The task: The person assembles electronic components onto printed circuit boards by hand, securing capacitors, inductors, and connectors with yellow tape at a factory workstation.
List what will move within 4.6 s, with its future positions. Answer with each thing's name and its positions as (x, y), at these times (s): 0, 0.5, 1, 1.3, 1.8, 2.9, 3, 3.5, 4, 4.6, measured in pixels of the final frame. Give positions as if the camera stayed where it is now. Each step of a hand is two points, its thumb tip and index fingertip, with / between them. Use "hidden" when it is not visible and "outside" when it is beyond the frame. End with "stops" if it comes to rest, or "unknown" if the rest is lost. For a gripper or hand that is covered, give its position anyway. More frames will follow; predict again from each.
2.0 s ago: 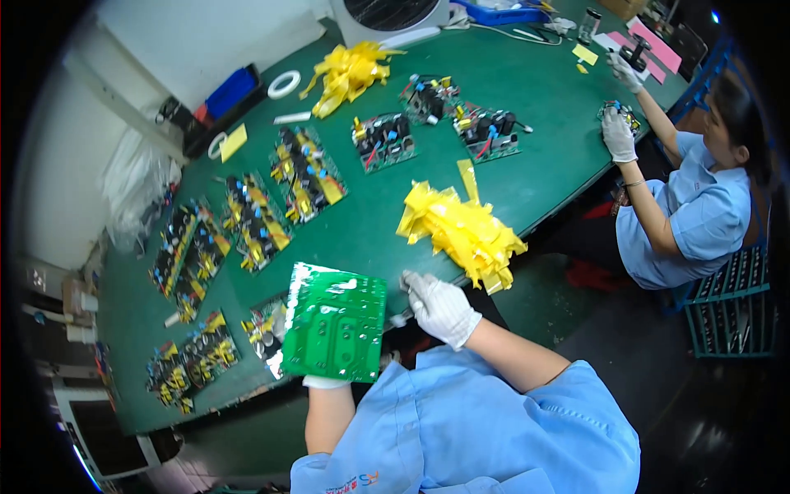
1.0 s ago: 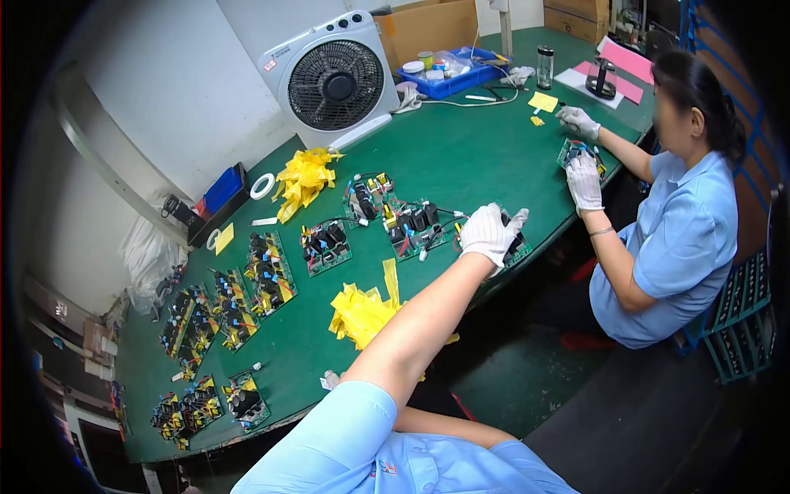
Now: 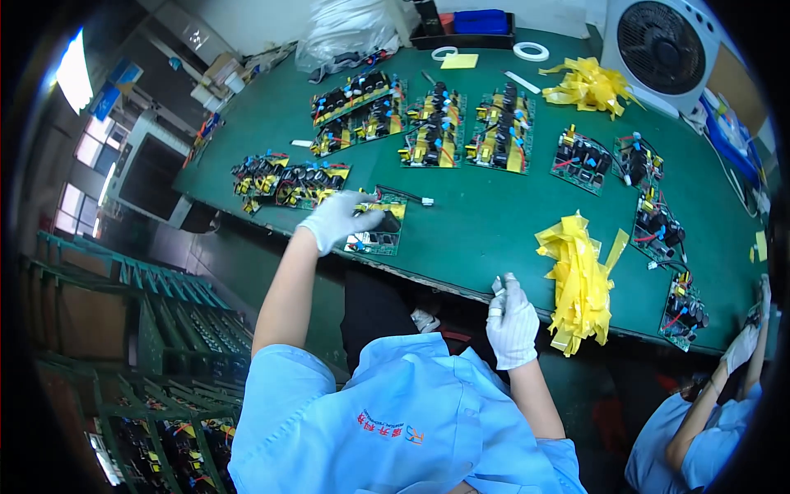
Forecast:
green circuit board with components: (377, 224) (425, 251) (431, 271) stops
small metal blade: (497, 284) (488, 289) (495, 269) (498, 257) (453, 286) (456, 285) (456, 284) (455, 275) (457, 281) (453, 281)
strip of yellow tape: (389, 210) (439, 243) (453, 263) stops
left hand: (381, 216)/(370, 204) (426, 270)/(423, 250) (455, 247)/(464, 238) (465, 221)/(475, 194) (468, 244)/(475, 227) (468, 240)/(475, 230) (468, 240)/(475, 230) (466, 234)/(473, 230) stops
right hand: (500, 297)/(507, 274) (490, 301)/(497, 287) (489, 264)/(501, 238) (492, 269)/(506, 254) (457, 301)/(460, 289) (461, 299)/(462, 290) (460, 299)/(462, 290) (457, 291)/(463, 276) (464, 294)/(466, 274) (462, 297)/(463, 272)

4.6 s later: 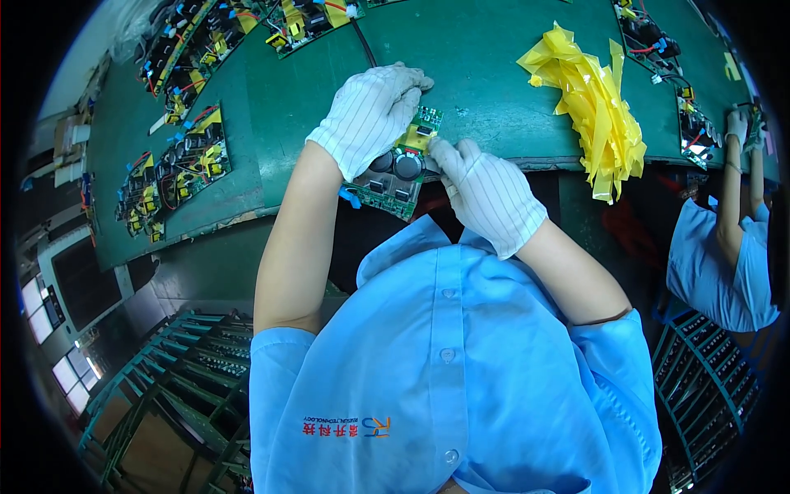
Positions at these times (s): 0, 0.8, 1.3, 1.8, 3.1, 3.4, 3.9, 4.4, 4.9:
green circuit board with components: (395, 162) (391, 158) (398, 160) (393, 158) (392, 151) (391, 153) (372, 151) (395, 161) (388, 159)
small metal blade: (432, 163) hidden hidden hidden hidden hidden (454, 152) (420, 158) (410, 155)
strip of yellow tape: (416, 140) (405, 135) (404, 134) (391, 136) (614, 145) hidden hidden hidden hidden
left hand: (414, 91)/(423, 83) (403, 93)/(417, 80) (381, 109)/(387, 74) (367, 100)/(364, 69) (378, 168)/(375, 123) (409, 182)/(413, 146) (300, 150)/(342, 121) (313, 138)/(370, 117) (321, 129)/(371, 116)
right hand: (454, 178)/(439, 145) (457, 170)/(432, 144) (448, 172)/(427, 145) (438, 160)/(408, 140) (630, 181)/(628, 129) (618, 198)/(619, 140) (465, 180)/(461, 132) (437, 175)/(431, 150) (425, 166)/(422, 149)

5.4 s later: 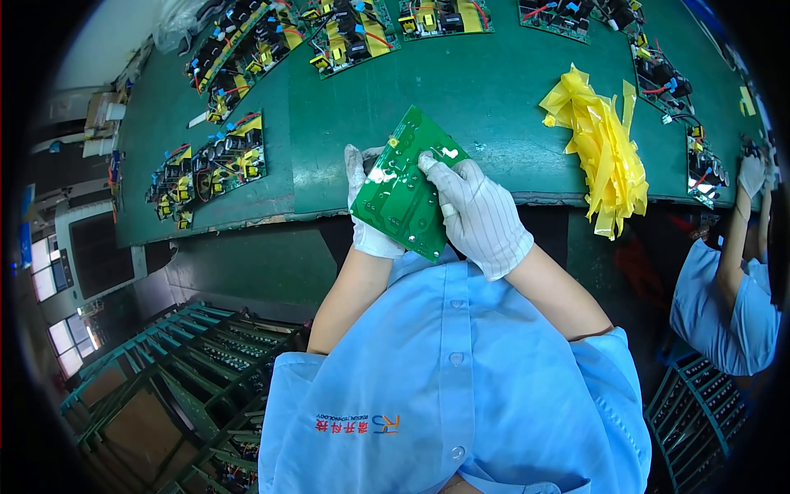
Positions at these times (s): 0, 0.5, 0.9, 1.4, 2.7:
green circuit board with components: (411, 183) (409, 186) (405, 188) (405, 189) (430, 186)
small metal blade: (424, 174) (417, 165) (410, 158) (410, 153) hidden
left hand: (346, 151)/(400, 141) (344, 152)/(405, 134) (344, 150)/(407, 133) (346, 146)/(410, 134) (356, 149)/(420, 144)
right hand: (443, 195)/(429, 159) (435, 163)/(413, 132) (428, 162)/(410, 128) (427, 157)/(410, 123) (513, 193)/(518, 156)

